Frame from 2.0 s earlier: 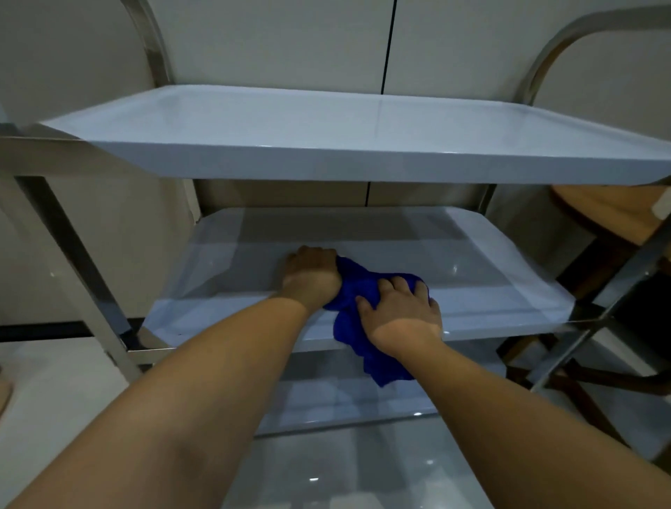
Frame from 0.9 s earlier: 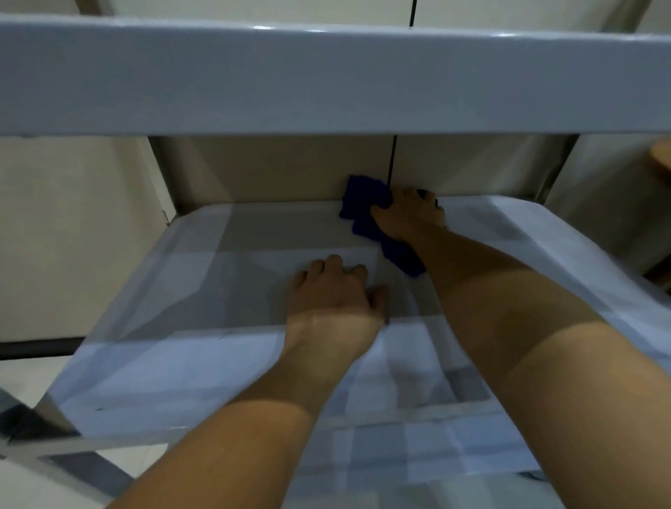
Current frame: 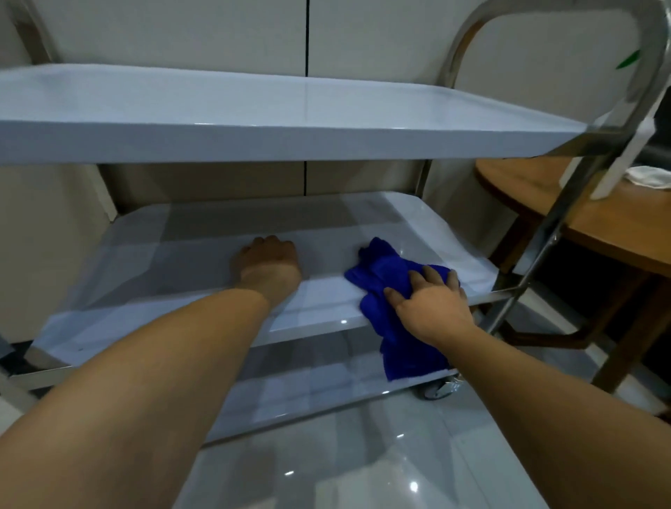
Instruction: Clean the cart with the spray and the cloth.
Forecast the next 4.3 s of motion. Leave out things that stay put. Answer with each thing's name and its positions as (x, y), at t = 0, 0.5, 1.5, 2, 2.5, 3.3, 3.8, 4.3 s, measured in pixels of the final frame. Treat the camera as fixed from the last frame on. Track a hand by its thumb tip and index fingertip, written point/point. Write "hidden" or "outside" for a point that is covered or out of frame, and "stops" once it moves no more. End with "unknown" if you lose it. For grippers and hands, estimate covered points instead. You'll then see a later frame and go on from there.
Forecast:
blue cloth: (402, 304) (394, 254) (384, 240) (470, 287) (422, 230) (371, 220) (329, 222) (167, 230)
left hand: (290, 260)/(283, 250) (363, 242)/(357, 231) (366, 243)/(357, 250) (424, 255)/(420, 260) (420, 252)/(411, 229) (404, 246)/(394, 244) (262, 260)/(254, 253) (164, 306)/(161, 285)
right hand: (389, 287)/(410, 273) (367, 236)/(392, 224) (371, 234)/(377, 215) (447, 275)/(461, 250) (403, 220)/(412, 203) (357, 222)/(362, 202) (304, 221)/(314, 202) (135, 225)/(146, 211)

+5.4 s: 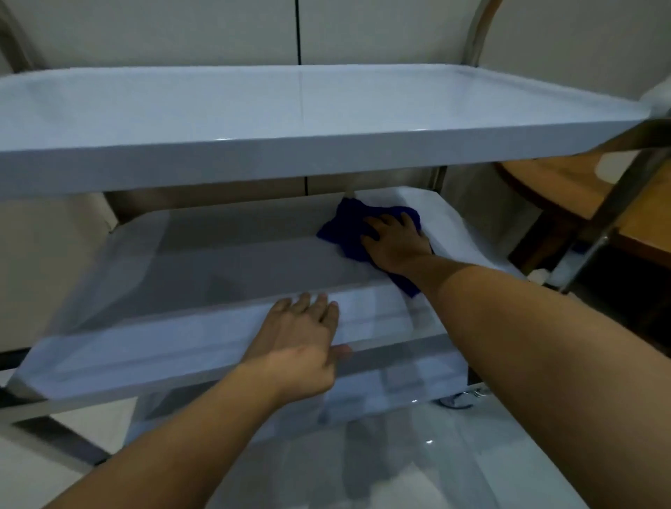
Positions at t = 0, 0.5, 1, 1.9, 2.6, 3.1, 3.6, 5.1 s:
blue cloth: (372, 238) (464, 266) (430, 300) (298, 320) (91, 369) (87, 411) (194, 440) (197, 305)
left hand: (345, 341)/(333, 296) (350, 341)/(329, 314) (355, 338)/(334, 305) (149, 396)/(163, 367) outside outside (144, 499)/(152, 478) (173, 410)/(163, 391)
right hand: (364, 234)/(367, 216) (447, 266)/(461, 244) (408, 305)/(426, 275) (272, 356)/(282, 309) (68, 413)/(28, 349) (100, 474)/(72, 450) (181, 472)/(161, 432) (179, 308)/(194, 283)

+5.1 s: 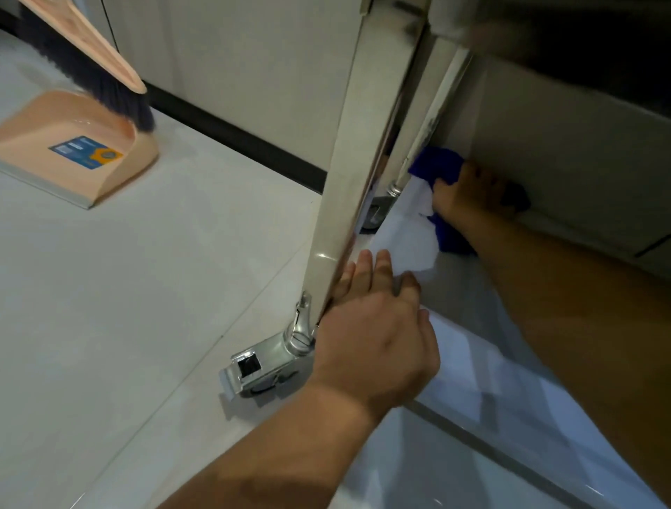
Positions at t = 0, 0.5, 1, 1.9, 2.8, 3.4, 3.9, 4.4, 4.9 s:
blue cloth: (456, 194) (465, 350) (535, 412) (503, 215) (596, 440) (590, 349) (578, 249) (596, 305) outside
left hand: (424, 305)/(405, 267) (460, 300)/(413, 230) (502, 316)/(463, 278) (538, 337)/(486, 324) (532, 333)/(506, 353) (651, 404)/(611, 364) (639, 402)/(590, 409) (622, 399)/(593, 420) (624, 418)/(608, 418)
right hand: (439, 182)/(471, 164) (421, 337)/(427, 284) (487, 405)/(516, 336) (486, 199)/(523, 188) (571, 451)/(578, 383) (596, 355)/(603, 305) (579, 235)/(617, 224) (591, 306)/(613, 284) outside

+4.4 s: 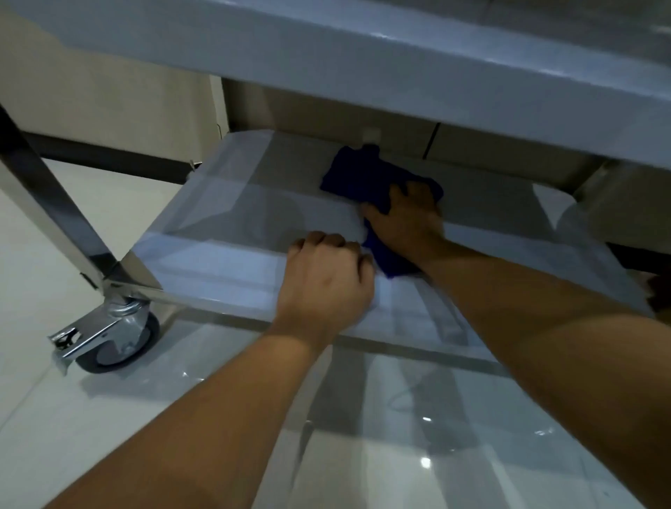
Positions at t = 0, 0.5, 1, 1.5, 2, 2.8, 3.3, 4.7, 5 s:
blue cloth: (377, 202) (443, 306) (455, 242) (450, 182) (476, 267) (557, 267) (536, 208) (494, 316) (345, 288)
left hand: (360, 257)/(350, 280) (368, 271)/(362, 275) (439, 280)/(407, 262) (450, 282)/(408, 267) (430, 278)/(405, 268) (561, 306)/(506, 288) (550, 301)/(510, 283) (425, 287)/(431, 280) (211, 295)/(224, 293)
right hand: (366, 202)/(390, 182) (429, 323)/(446, 287) (432, 238)/(460, 213) (428, 169)/(448, 163) (466, 275)/(480, 245) (558, 260)/(576, 237) (535, 190)/(537, 181) (476, 366)/(495, 316) (326, 338)/(346, 288)

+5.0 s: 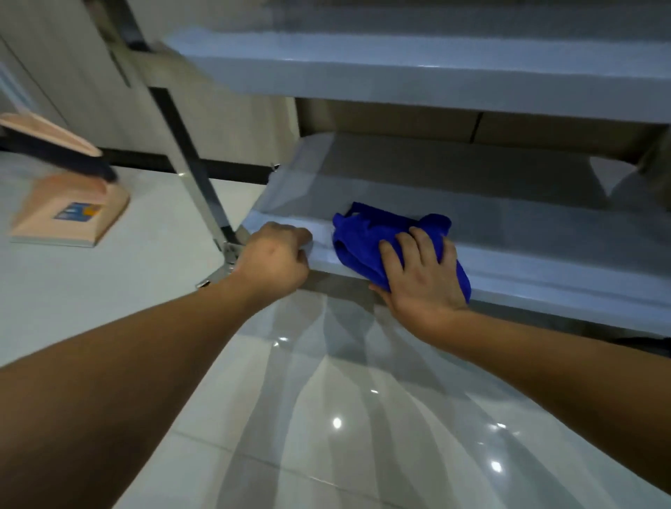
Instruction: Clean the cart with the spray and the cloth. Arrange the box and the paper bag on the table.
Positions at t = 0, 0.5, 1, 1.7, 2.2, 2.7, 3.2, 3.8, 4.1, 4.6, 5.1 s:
blue cloth: (393, 249) (273, 228) (283, 252) hidden hidden hidden hidden hidden hidden hidden hidden
left hand: (296, 250)/(304, 251) (204, 283)/(219, 266) (241, 317)/(254, 296) unknown
right hand: (379, 288)/(394, 249) (242, 254)/(253, 215) (295, 289)/(286, 257) unknown

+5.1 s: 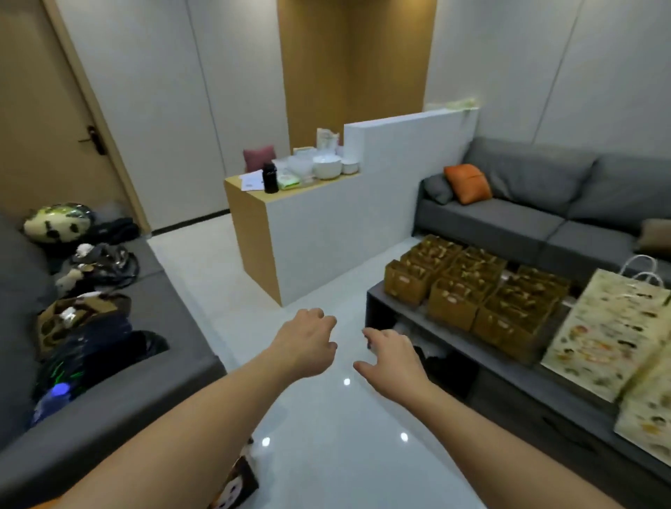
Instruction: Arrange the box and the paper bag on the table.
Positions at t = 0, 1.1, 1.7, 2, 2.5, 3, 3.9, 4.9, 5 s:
brown paper bag with water bottle: (511, 329) (511, 329) (511, 329) (511, 329) (508, 323) (508, 323) (512, 313) (503, 305) (503, 305)
brown paper bag with water bottle: (455, 301) (455, 301) (455, 301) (455, 301) (455, 301) (455, 301) (454, 300) (460, 314) (460, 316)
left hand: (334, 336)/(330, 321) (448, 273)/(448, 267) (462, 284)/(464, 284) (474, 299)/(474, 301) (498, 311)/(503, 312) (504, 310)/(501, 315) (484, 287)/(483, 290) (420, 279)/(420, 280) (421, 281)/(421, 283)
right hand: (351, 358)/(365, 324) (460, 290)/(470, 282) (484, 311)/(492, 315) (506, 319)/(518, 330) (518, 316)/(521, 324) (522, 322)/(524, 331) (493, 302)/(497, 307) (456, 298)/(462, 295) (460, 297)/(460, 301)

